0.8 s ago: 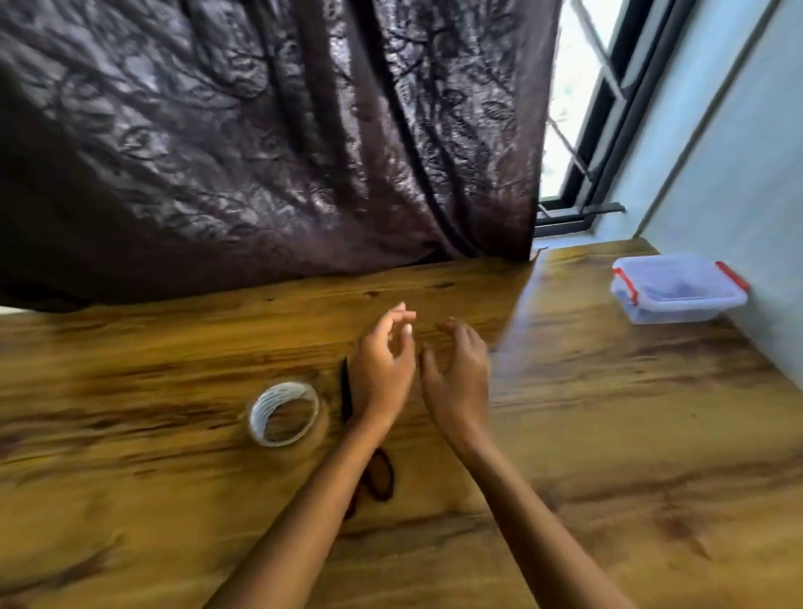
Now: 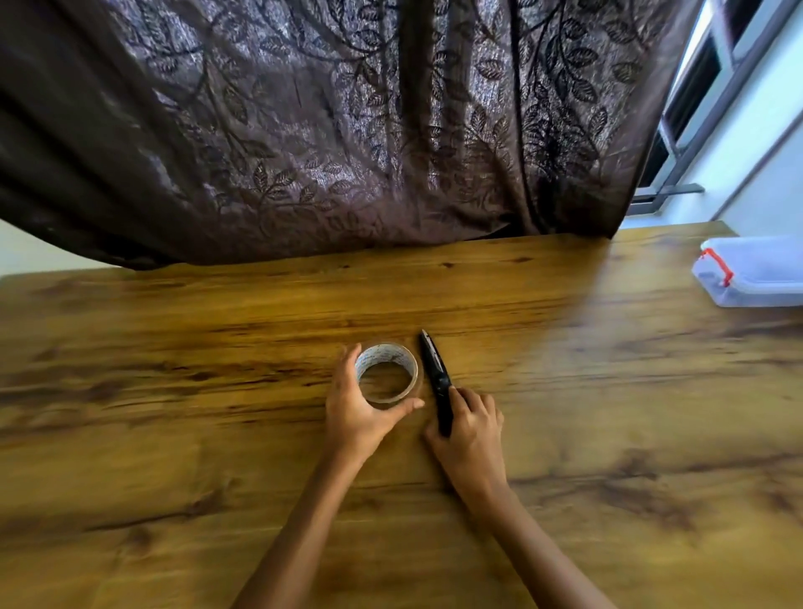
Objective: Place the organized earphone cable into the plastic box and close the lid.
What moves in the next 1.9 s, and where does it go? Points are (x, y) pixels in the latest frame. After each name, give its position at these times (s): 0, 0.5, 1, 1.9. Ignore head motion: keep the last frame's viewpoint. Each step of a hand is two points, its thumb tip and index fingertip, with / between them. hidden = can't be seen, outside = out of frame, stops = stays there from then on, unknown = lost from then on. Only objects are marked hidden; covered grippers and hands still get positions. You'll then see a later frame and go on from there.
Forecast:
roll of clear tape: (386, 374) (431, 346) (706, 291) outside
black scissors: (443, 389) (496, 362) (795, 313) outside
left hand: (421, 402)/(359, 346) (464, 372)/(393, 310) (726, 337)/(645, 254) outside/(768, 305)
right hand: (433, 421)/(448, 396) (487, 373)/(492, 353) (764, 325)/(781, 300) outside

